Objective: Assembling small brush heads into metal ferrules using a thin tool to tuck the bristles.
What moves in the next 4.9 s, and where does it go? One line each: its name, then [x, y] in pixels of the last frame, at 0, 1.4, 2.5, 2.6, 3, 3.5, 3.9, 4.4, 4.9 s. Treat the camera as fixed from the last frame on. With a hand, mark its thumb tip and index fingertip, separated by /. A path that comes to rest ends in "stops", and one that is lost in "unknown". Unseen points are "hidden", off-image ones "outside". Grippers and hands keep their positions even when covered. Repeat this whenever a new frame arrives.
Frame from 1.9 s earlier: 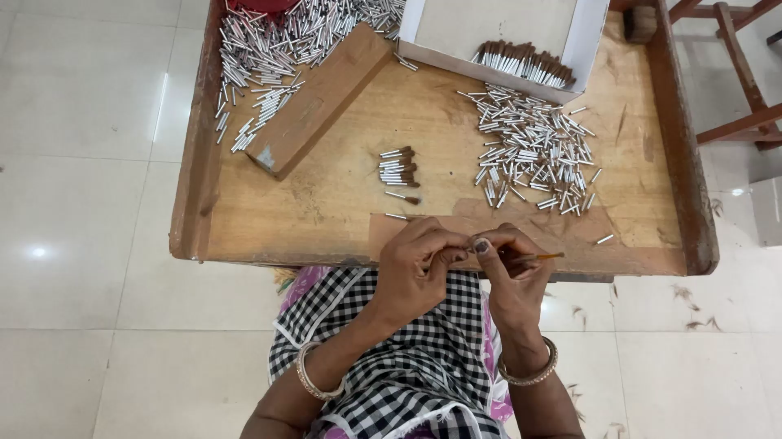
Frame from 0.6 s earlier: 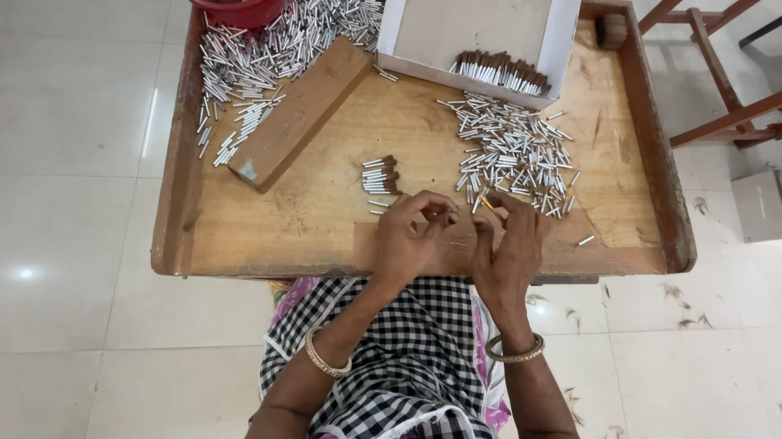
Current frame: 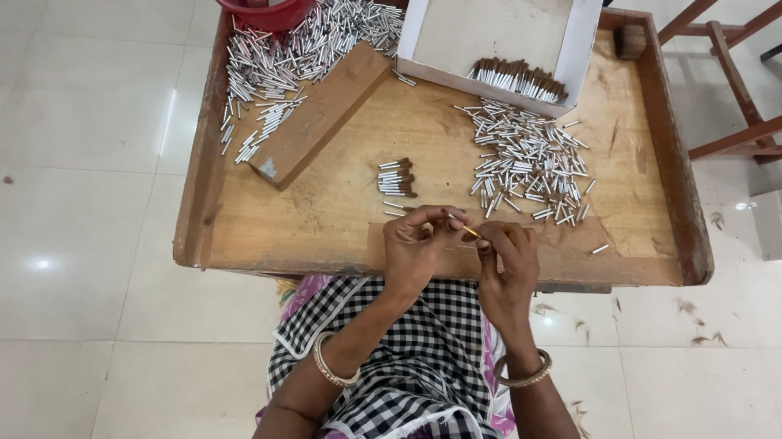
thin yellow-tipped tool: [481, 238] [484, 205] [504, 244] [500, 239] [488, 252] [511, 256] [525, 261] [473, 255] [499, 232]
brush head in metal ferrule: hidden [468, 213] [475, 240] [463, 228] [449, 233] [472, 241] [471, 251] [419, 228] hidden
left hand: [462, 223]/[462, 218] [414, 234]/[422, 219] [461, 234]/[463, 229] [455, 228]/[457, 222] [460, 238]/[459, 231] [466, 250]/[465, 236] [456, 255]/[467, 246] [414, 236]/[425, 231] [466, 250]/[472, 236]
right hand: [481, 238]/[475, 231] [481, 217]/[481, 208] [482, 239]/[485, 222] [485, 246]/[489, 228] [499, 258]/[486, 245] [483, 249]/[484, 228] [486, 245]/[477, 243] [476, 246]/[470, 245] [490, 239]/[498, 217]

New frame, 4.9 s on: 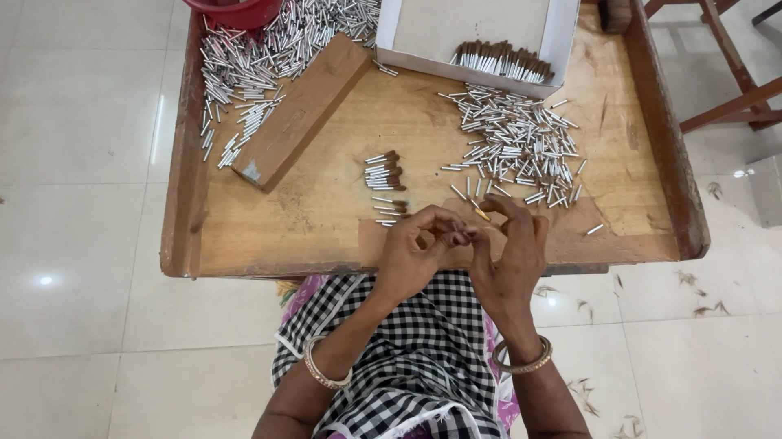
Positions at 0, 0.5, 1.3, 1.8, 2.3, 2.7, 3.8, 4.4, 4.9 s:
thin yellow-tipped tool: [489, 219] [472, 241] [486, 221] [494, 210] [486, 234] [473, 241] [470, 218] [487, 224] [475, 236]
brush head in metal ferrule: [462, 233] [441, 226] [451, 235] hidden hidden hidden hidden hidden hidden
brush head in metal ferrule: hidden hidden hidden [471, 213] [437, 215] [443, 225] [404, 226] hidden hidden
left hand: [458, 239]/[463, 225] [453, 232]/[451, 226] [452, 246]/[455, 240] [435, 226]/[436, 206] [446, 223]/[446, 217] [451, 229]/[450, 224] [396, 224]/[403, 211] [445, 218]/[445, 216] [448, 222]/[442, 219]
right hand: [480, 226]/[486, 204] [479, 244]/[469, 232] [455, 249]/[458, 248] [489, 218]/[487, 211] [491, 235]/[482, 229] [473, 240]/[467, 232] [474, 221]/[469, 209] [477, 229]/[479, 210] [483, 236]/[471, 227]

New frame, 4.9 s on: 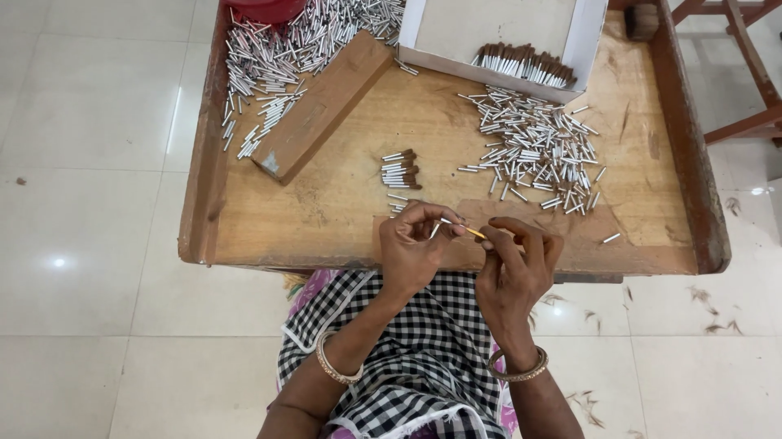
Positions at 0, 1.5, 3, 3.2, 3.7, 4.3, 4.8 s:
thin yellow-tipped tool: [487, 239] [467, 281] [485, 242] [508, 265] [503, 225] [498, 187] [492, 234]
brush head in metal ferrule: [447, 222] [443, 238] hidden hidden hidden hidden hidden
brush head in metal ferrule: hidden hidden [443, 230] [464, 251] [446, 236] [412, 237] hidden
left hand: [460, 225]/[455, 220] [451, 259]/[450, 256] [440, 237]/[448, 224] [459, 260]/[463, 250] [450, 246]/[454, 238] [403, 240]/[411, 228] [450, 230]/[446, 222]
right hand: [495, 240]/[484, 230] [453, 251]/[459, 255] [474, 243]/[470, 240] [472, 246]/[470, 241] [481, 246]/[471, 231] [492, 192]/[499, 187] [488, 240]/[484, 228]

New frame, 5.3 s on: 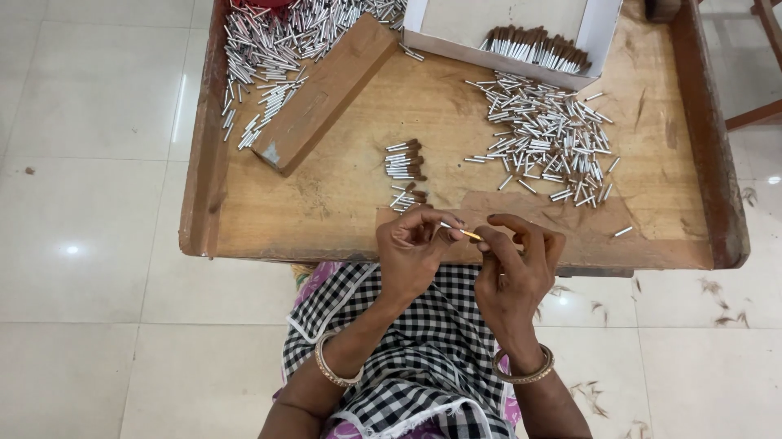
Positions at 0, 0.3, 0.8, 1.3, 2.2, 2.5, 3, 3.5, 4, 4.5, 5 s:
thin yellow-tipped tool: [485, 240] [508, 241] [501, 247] [495, 252] [522, 268] [447, 197] [515, 179] [518, 224] [494, 224] [524, 242] [503, 202]
brush head in metal ferrule: [448, 227] [469, 231] [453, 223] [414, 226] [414, 226] hidden hidden hidden hidden hidden hidden
brush head in metal ferrule: hidden hidden hidden hidden [459, 248] [421, 233] hidden hidden hidden hidden hidden
brush head in metal ferrule: hidden hidden hidden hidden hidden hidden hidden [489, 213] [456, 210] [477, 227] [458, 220]
left hand: [456, 226]/[456, 222] [461, 238]/[468, 225] [459, 233]/[463, 236] [399, 212]/[414, 198] [452, 250]/[456, 245] [399, 240]/[417, 226] [414, 213]/[412, 203] [471, 207]/[476, 205] [467, 214]/[466, 208] [472, 235]/[474, 223] [460, 232]/[468, 229]
right hand: [493, 244]/[479, 231] [485, 236]/[482, 221] [502, 237]/[484, 214] [483, 230]/[481, 230] [469, 247]/[466, 242] [445, 189]/[437, 165] [525, 194]/[515, 169] [499, 217]/[498, 198] [501, 227]/[491, 216] [484, 223]/[484, 216] [466, 236]/[466, 237]

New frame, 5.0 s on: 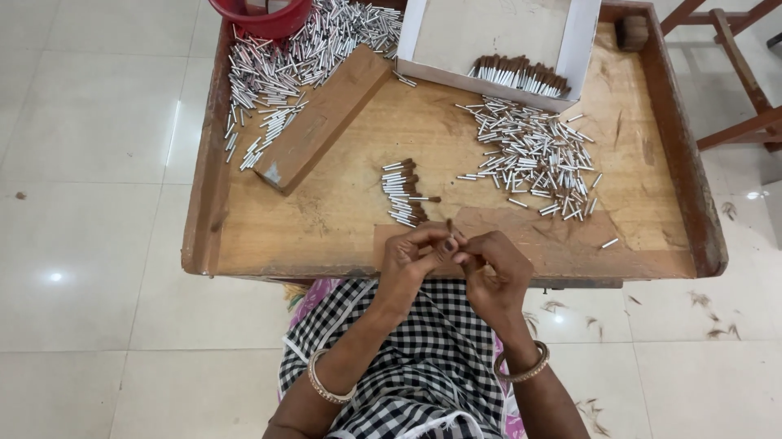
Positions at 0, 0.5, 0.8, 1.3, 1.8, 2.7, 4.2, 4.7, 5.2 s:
thin yellow-tipped tool: [495, 216] [478, 187] [494, 239] [491, 188] [503, 199] [507, 242] [477, 246] [482, 243] [511, 262]
brush head in metal ferrule: [452, 234] [432, 224] [441, 237] hidden hidden hidden hidden hidden hidden
brush head in metal ferrule: hidden hidden hidden [470, 199] [469, 206] [471, 231] hidden hidden hidden
brush head in metal ferrule: hidden hidden hidden hidden hidden hidden [430, 231] [445, 232] [462, 244]
left hand: [455, 245]/[462, 242] [430, 238]/[427, 218] [441, 246]/[440, 237] [424, 234]/[424, 224] [458, 211]/[465, 201] [466, 237]/[464, 223] [440, 235]/[438, 229] [445, 237]/[448, 229] [459, 258]/[464, 247]
right hand: [460, 249]/[461, 250] [484, 199]/[480, 180] [447, 239]/[444, 232] [491, 196]/[489, 191] [501, 211]/[503, 198] [475, 237]/[476, 219] [488, 249]/[479, 242] [472, 247]/[468, 242] [481, 242]/[470, 234]

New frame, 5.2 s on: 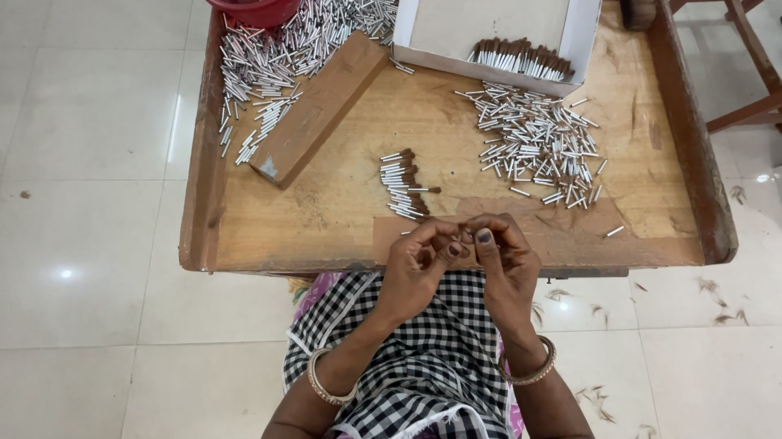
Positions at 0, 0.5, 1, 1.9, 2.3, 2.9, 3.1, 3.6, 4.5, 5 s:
thin yellow-tipped tool: [513, 254] [530, 197] [495, 233] hidden hidden [515, 234] [552, 180] [507, 218] [480, 231] [530, 244]
brush head in metal ferrule: [463, 237] [421, 216] hidden hidden hidden hidden hidden hidden hidden hidden
brush head in metal ferrule: hidden hidden [462, 226] [466, 236] [451, 222] [452, 224] [434, 212] hidden hidden hidden
brush head in metal ferrule: hidden hidden hidden hidden hidden hidden hidden [481, 219] [446, 213] [470, 237]
left hand: [460, 250]/[465, 239] [413, 212]/[419, 200] [456, 222]/[456, 220] [461, 244]/[464, 231] [457, 237]/[463, 234] [447, 235]/[456, 223] [433, 227]/[442, 213] [480, 222]/[470, 203] [458, 220]/[456, 213] [463, 245]/[471, 233]
right hand: [482, 233]/[471, 225] [527, 213]/[524, 201] [493, 238]/[488, 214] [475, 237]/[475, 219] [500, 228]/[478, 213] [486, 226]/[483, 215] [553, 191]/[552, 170] [489, 215]/[485, 209] [490, 230]/[483, 222] [484, 231]/[480, 227]

